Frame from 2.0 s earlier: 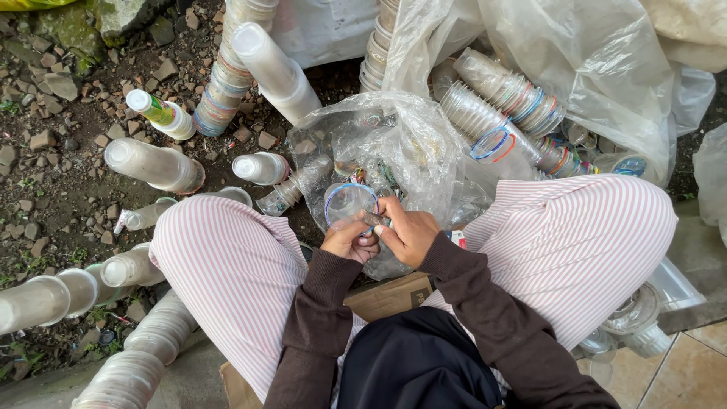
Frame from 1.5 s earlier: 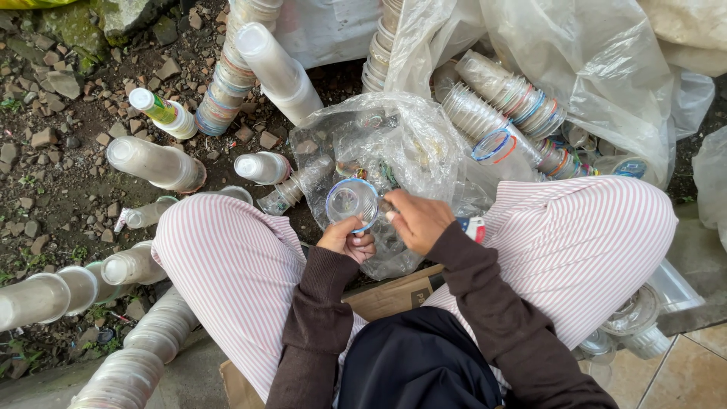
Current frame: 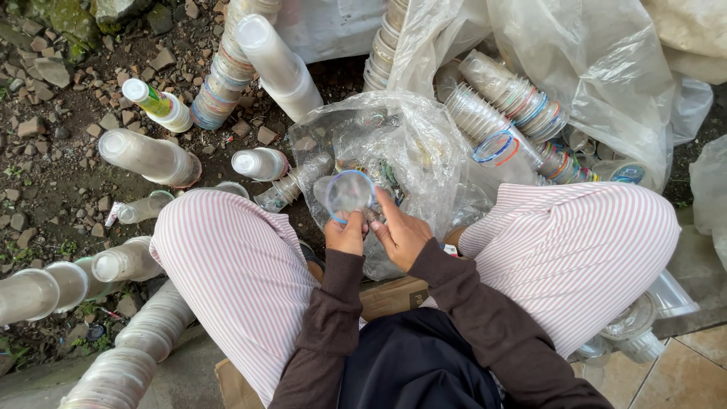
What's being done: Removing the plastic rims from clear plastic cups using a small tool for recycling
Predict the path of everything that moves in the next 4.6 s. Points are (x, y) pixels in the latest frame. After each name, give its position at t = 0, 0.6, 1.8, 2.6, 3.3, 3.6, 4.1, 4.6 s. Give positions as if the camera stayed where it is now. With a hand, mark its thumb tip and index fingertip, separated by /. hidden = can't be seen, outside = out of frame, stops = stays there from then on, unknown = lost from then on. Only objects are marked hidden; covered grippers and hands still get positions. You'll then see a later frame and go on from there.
clear plastic cup with blue rim: (345, 195) (346, 195) (346, 199) (345, 201) (344, 202) (347, 203) (347, 204) (358, 204)
small cutter knife: (374, 216) (374, 220) (374, 219) (374, 223) (375, 224) (377, 218) (374, 218) (401, 199)
right hand: (378, 223)/(379, 186) (378, 229)/(380, 183) (379, 228)/(378, 191) (381, 228)/(374, 183) (381, 230)/(372, 190) (383, 220)/(373, 184) (380, 228)/(375, 190) (380, 206)/(391, 197)

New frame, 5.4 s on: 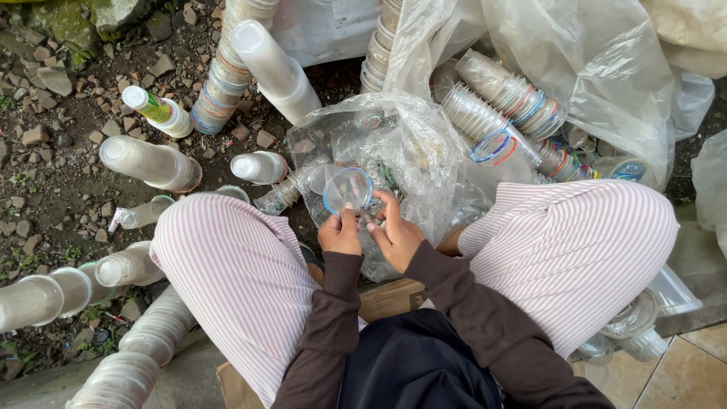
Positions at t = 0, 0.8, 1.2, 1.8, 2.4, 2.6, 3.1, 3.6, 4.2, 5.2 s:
clear plastic cup with blue rim: (344, 189) (346, 193) (345, 194) (344, 191) (349, 195) (349, 195) (349, 194) (362, 197) (366, 205) (353, 197)
small cutter knife: (368, 218) (370, 215) (369, 218) (369, 218) (371, 217) (371, 218) (379, 209) (398, 213) (401, 209) (381, 221)
left hand: (349, 209)/(359, 226) (355, 215)/(363, 229) (356, 214)/(362, 228) (353, 212)/(360, 223) (359, 218)/(365, 224) (358, 218)/(364, 224) (361, 218)/(365, 224) (359, 215)/(337, 197) (376, 223)/(376, 234) (371, 223)/(366, 224)
right hand: (373, 226)/(376, 193) (373, 224)/(375, 205) (372, 228)/(374, 211) (371, 229)/(372, 213) (374, 224)/(373, 185) (373, 225)/(374, 183) (377, 219)/(373, 193) (385, 214)/(392, 209) (384, 209)/(393, 197) (386, 228)/(389, 202)

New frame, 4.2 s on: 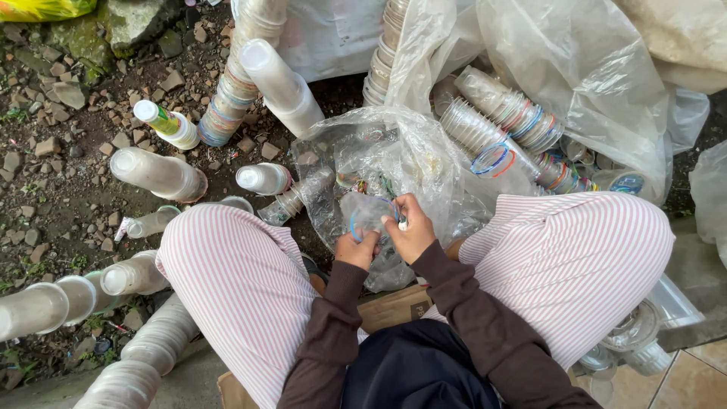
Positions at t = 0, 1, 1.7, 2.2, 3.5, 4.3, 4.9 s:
clear plastic cup with blue rim: (367, 215) (355, 207) (349, 214) (350, 214) (351, 216) (348, 203) (346, 206)
small cutter knife: (401, 219) (381, 231) (375, 235) (375, 233) (380, 230) (386, 236) (375, 239)
left hand: (377, 233)/(377, 244) (372, 233)/(367, 233) (363, 230)/(358, 224) (369, 228)/(369, 223) (372, 229)/(366, 231) (363, 221)/(359, 222) (362, 221)/(357, 226)
right hand: (385, 219)/(394, 207) (386, 237)/(389, 212) (380, 243)/(378, 215) (378, 243)/(379, 224) (382, 239)/(379, 216) (383, 245)/(381, 224) (375, 246)/(376, 211)

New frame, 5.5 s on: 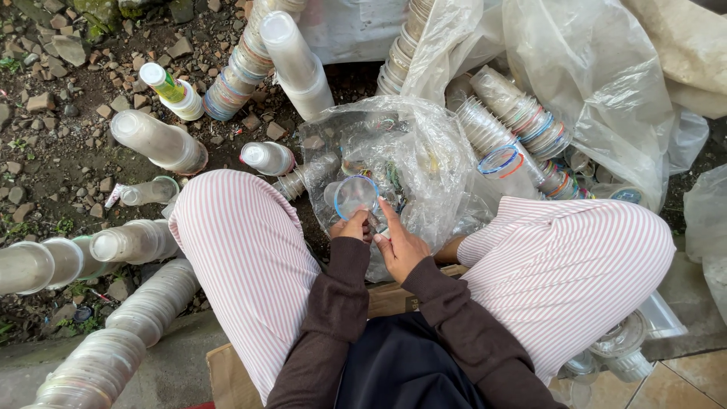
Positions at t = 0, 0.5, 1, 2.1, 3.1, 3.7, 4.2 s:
right hand: (378, 235)/(381, 197) (384, 234)/(383, 200) (377, 234)/(375, 207) (378, 238)/(375, 218) (383, 225)/(379, 212) (384, 239)/(378, 204) (380, 234)/(378, 215)

